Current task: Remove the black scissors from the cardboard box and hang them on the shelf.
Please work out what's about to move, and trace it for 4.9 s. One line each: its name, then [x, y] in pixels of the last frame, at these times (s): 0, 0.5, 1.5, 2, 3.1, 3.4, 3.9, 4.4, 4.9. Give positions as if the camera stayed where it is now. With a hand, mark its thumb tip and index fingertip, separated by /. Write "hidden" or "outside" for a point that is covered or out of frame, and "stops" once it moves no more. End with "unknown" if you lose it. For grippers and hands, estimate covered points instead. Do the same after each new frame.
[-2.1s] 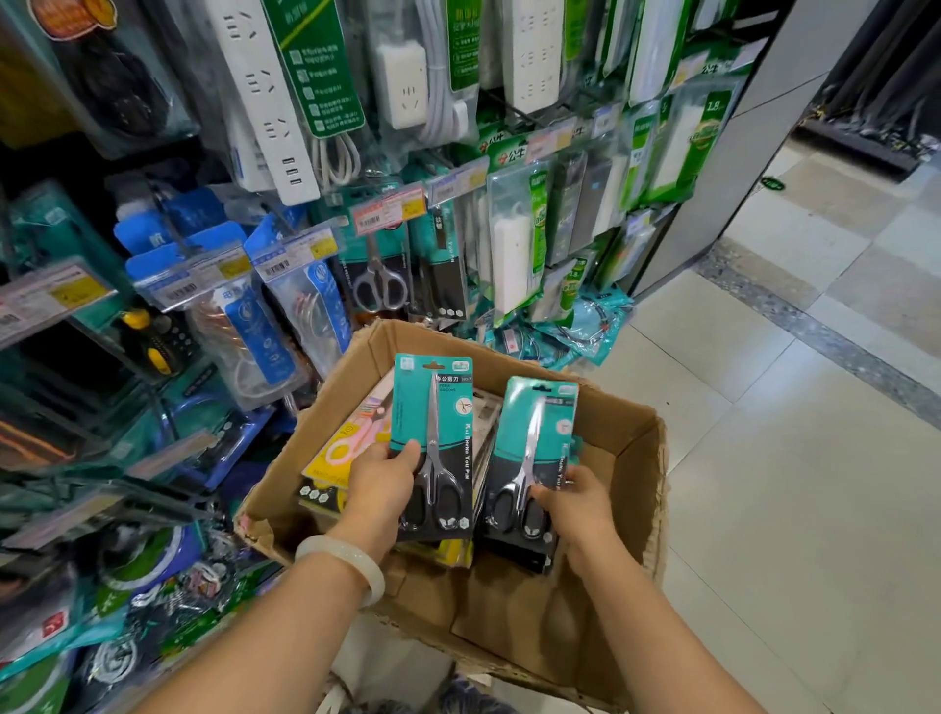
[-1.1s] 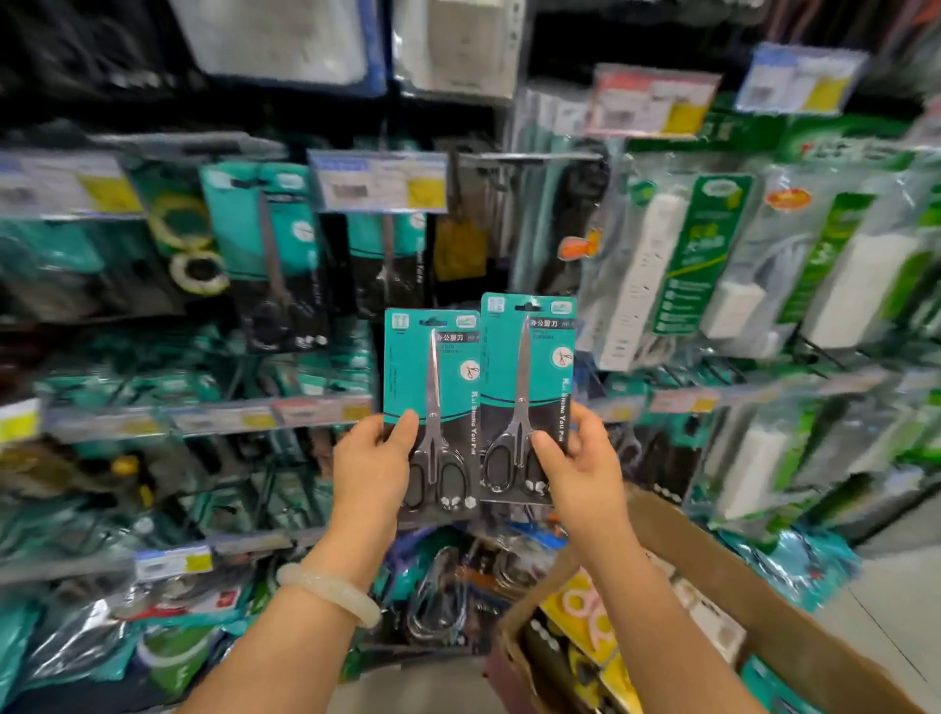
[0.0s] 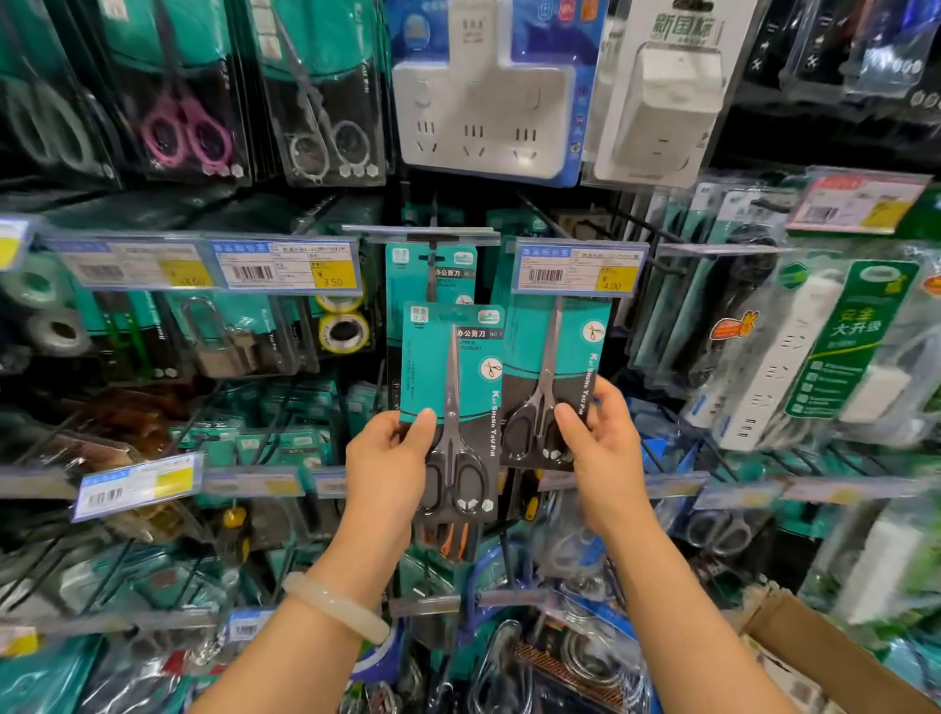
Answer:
black scissors in teal pack: [553, 375] [547, 354] hidden hidden hidden hidden hidden hidden hidden
black scissors in teal pack: [451, 412] [465, 418] [556, 371] [550, 369] [533, 327] stops
left hand: [425, 405]/[433, 427] [440, 413]/[441, 442] [516, 362]/[516, 358] [513, 362]/[512, 357] [551, 435]/[549, 408] [620, 510]/[630, 477] outside/[773, 713] outside outside
right hand: [556, 407]/[563, 373] [550, 379]/[558, 347] [576, 372]/[572, 364] [569, 374]/[562, 362] [556, 429]/[558, 405] [634, 519]/[636, 491] outside outside outside

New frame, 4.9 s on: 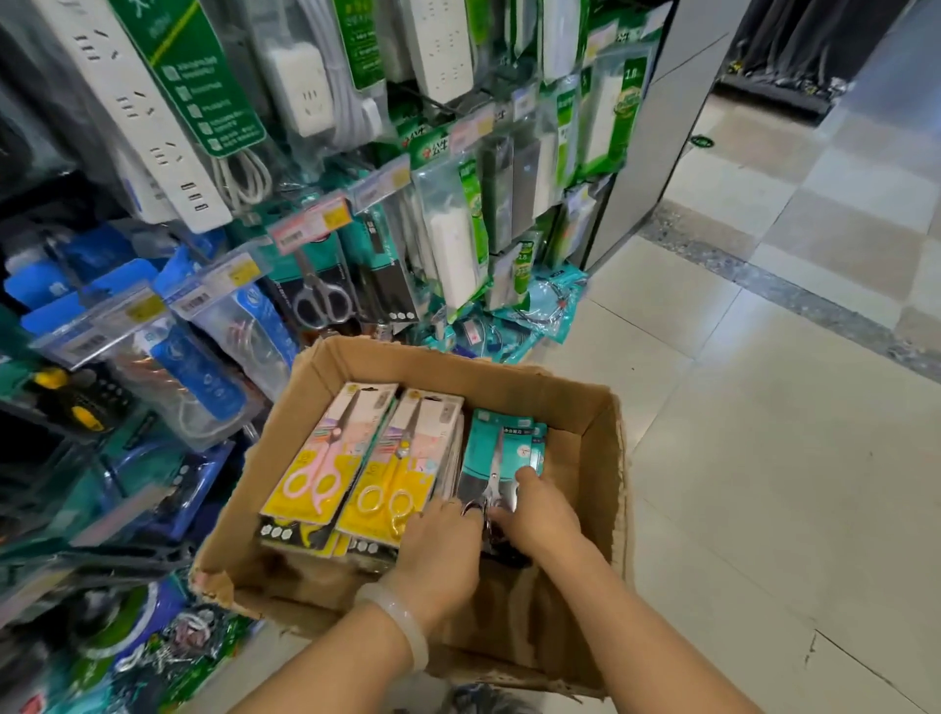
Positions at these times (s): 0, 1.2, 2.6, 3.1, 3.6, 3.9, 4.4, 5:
black scissors in teal pack: [497, 478] [448, 454] [279, 448] outside outside outside outside outside
black scissors in teal pack: hidden [520, 494] [330, 421] outside outside outside outside outside
left hand: [470, 534]/[473, 508] [433, 462]/[434, 443] [259, 470]/[265, 451] outside outside outside outside outside
right hand: [492, 501]/[510, 476] [503, 472]/[510, 472] [373, 455]/[370, 422] outside outside outside outside outside

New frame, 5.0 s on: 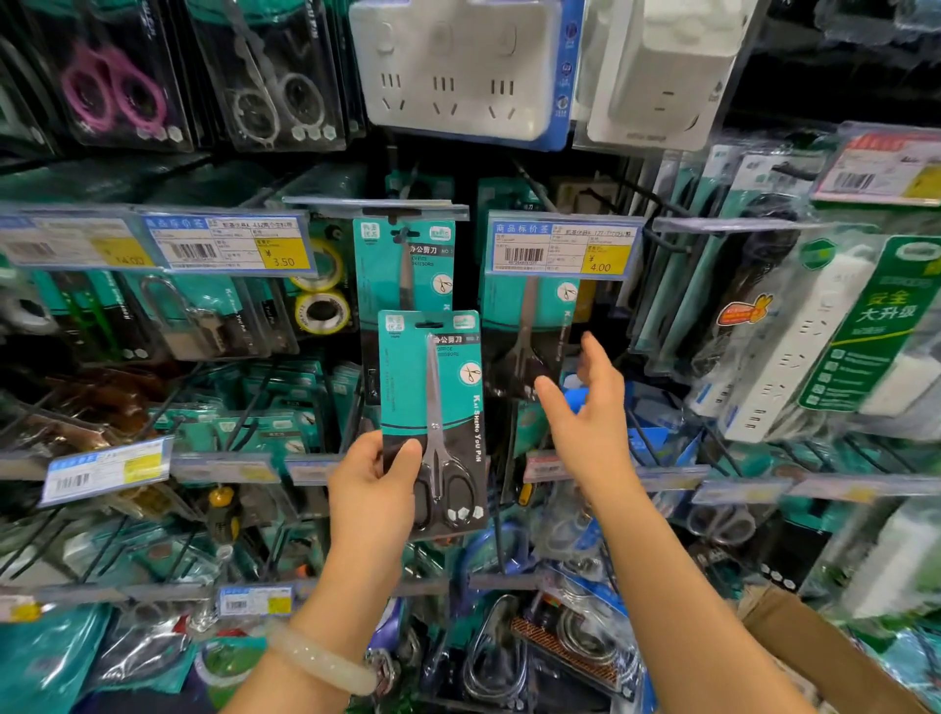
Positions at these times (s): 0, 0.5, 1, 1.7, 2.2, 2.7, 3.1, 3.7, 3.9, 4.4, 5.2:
black scissors in teal pack: [434, 421] [537, 406] [533, 370] [536, 361] [524, 336] [518, 314] stops
left hand: [412, 440]/[422, 430] [506, 420]/[517, 414] [504, 384]/[515, 376] [501, 366]/[511, 370] [494, 341]/[478, 328] [555, 501]/[564, 469] [698, 671]/[719, 635] outside outside outside outside
right hand: [539, 375]/[577, 329] [559, 412]/[572, 384] [558, 372]/[568, 340] [556, 361]/[560, 335] [549, 329]/[551, 313] [589, 472]/[597, 455] [714, 696]/[720, 670] outside outside outside outside

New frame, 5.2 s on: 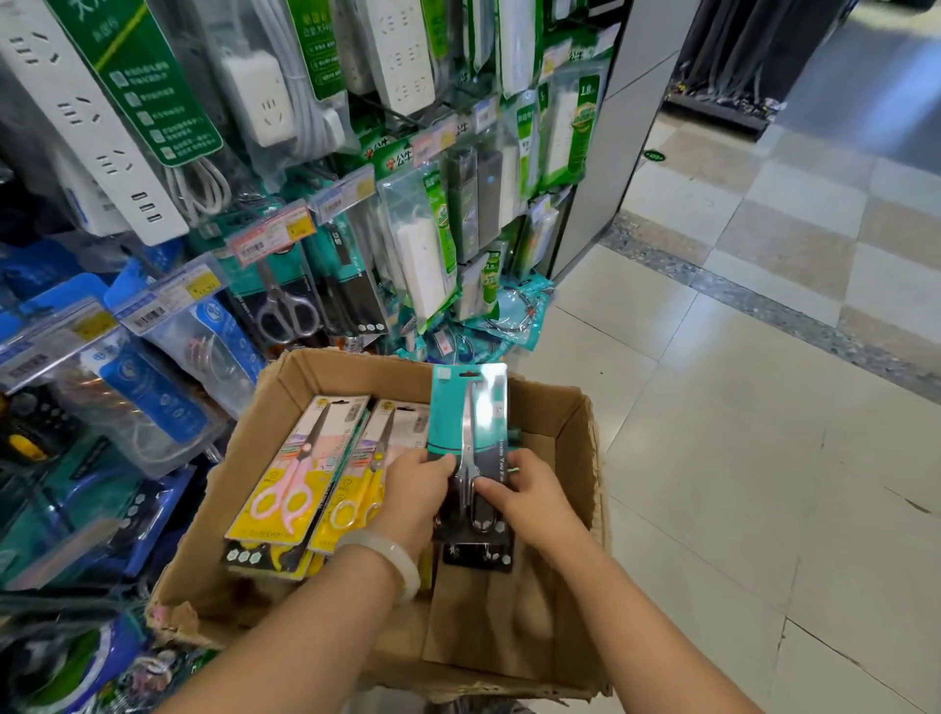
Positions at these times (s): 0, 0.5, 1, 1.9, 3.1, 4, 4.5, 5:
black scissors in teal pack: [469, 449] [372, 446] [369, 455] outside outside outside outside outside
black scissors in teal pack: [479, 537] [486, 495] [482, 491] [91, 411] outside outside hidden hidden
left hand: [452, 456]/[456, 455] [351, 454]/[356, 445] [345, 463]/[341, 454] outside outside outside outside outside
right hand: [471, 474]/[483, 456] [471, 511]/[509, 486] [495, 499]/[496, 490] [164, 418]/[144, 416] outside outside outside outside

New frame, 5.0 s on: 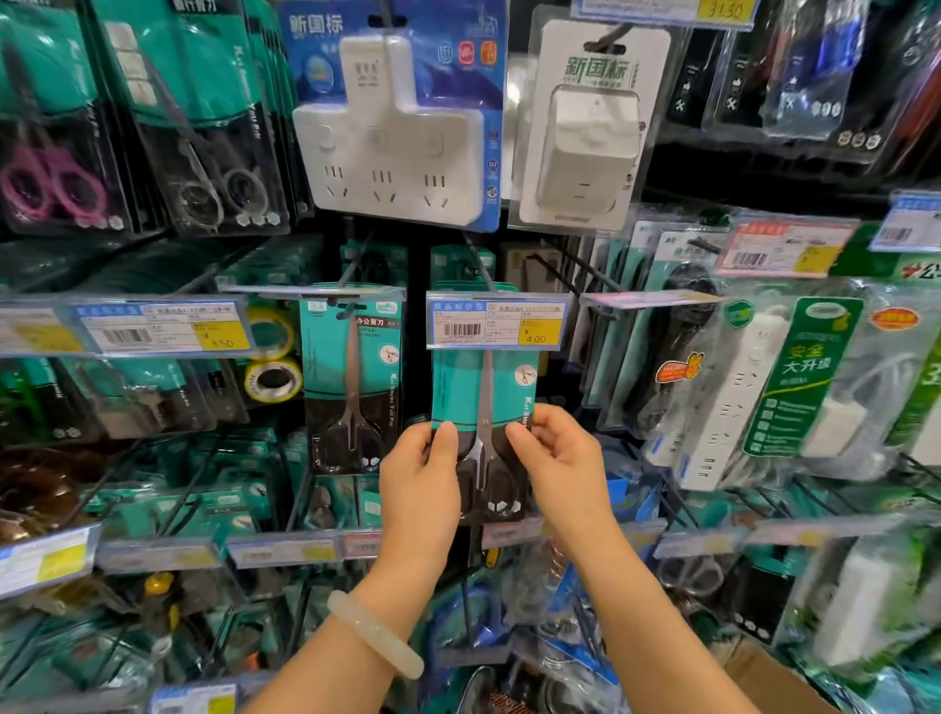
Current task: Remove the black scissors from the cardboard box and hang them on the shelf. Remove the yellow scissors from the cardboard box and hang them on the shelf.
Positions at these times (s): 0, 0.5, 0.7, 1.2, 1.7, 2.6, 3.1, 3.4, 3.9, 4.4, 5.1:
black scissors in teal pack: [484, 412] [479, 398] [475, 386] [472, 379] stops
left hand: [447, 419]/[465, 441] [444, 404]/[444, 445] [443, 391]/[444, 426] [473, 470]/[428, 434] [654, 669]/[659, 630] outside outside outside outside outside outside
right hand: [507, 425]/[500, 409] [504, 407]/[501, 403] [501, 395]/[500, 394] [510, 461]/[530, 441] [672, 676]/[670, 649] outside outside outside outside outside outside

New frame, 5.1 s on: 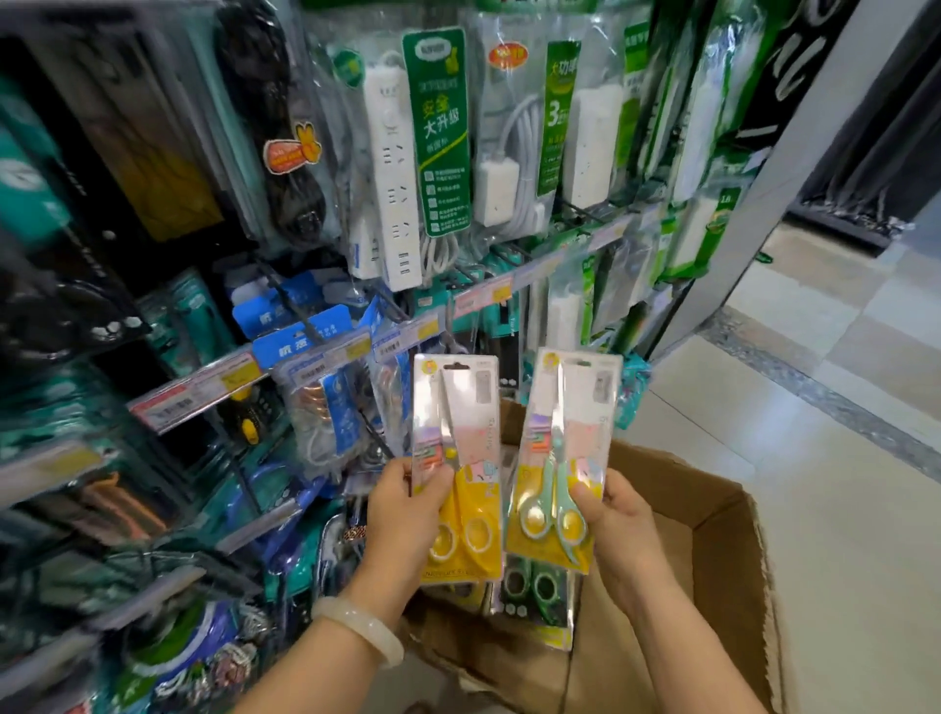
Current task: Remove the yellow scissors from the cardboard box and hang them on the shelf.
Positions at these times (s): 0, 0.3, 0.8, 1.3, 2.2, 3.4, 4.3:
yellow scissors in yellow and white pack: [457, 467] [341, 472] [89, 435] [74, 366] [164, 354] [180, 216] [134, 181]
mint scissors in yellow and white pack: [562, 456] [461, 430] [253, 355] [191, 232] [120, 145] hidden hidden
left hand: [446, 463]/[439, 463] [328, 472]/[319, 477] [69, 438]/[47, 442] [66, 374]/[47, 375] [158, 365]/[136, 360] [138, 241]/[136, 227] [446, 467]/[440, 447]
right hand: [564, 484]/[561, 472] [473, 442]/[470, 426] [300, 356]/[285, 346] [253, 260]/[238, 242] [212, 340]/[211, 333] [221, 221]/[215, 217] [473, 445]/[470, 442]

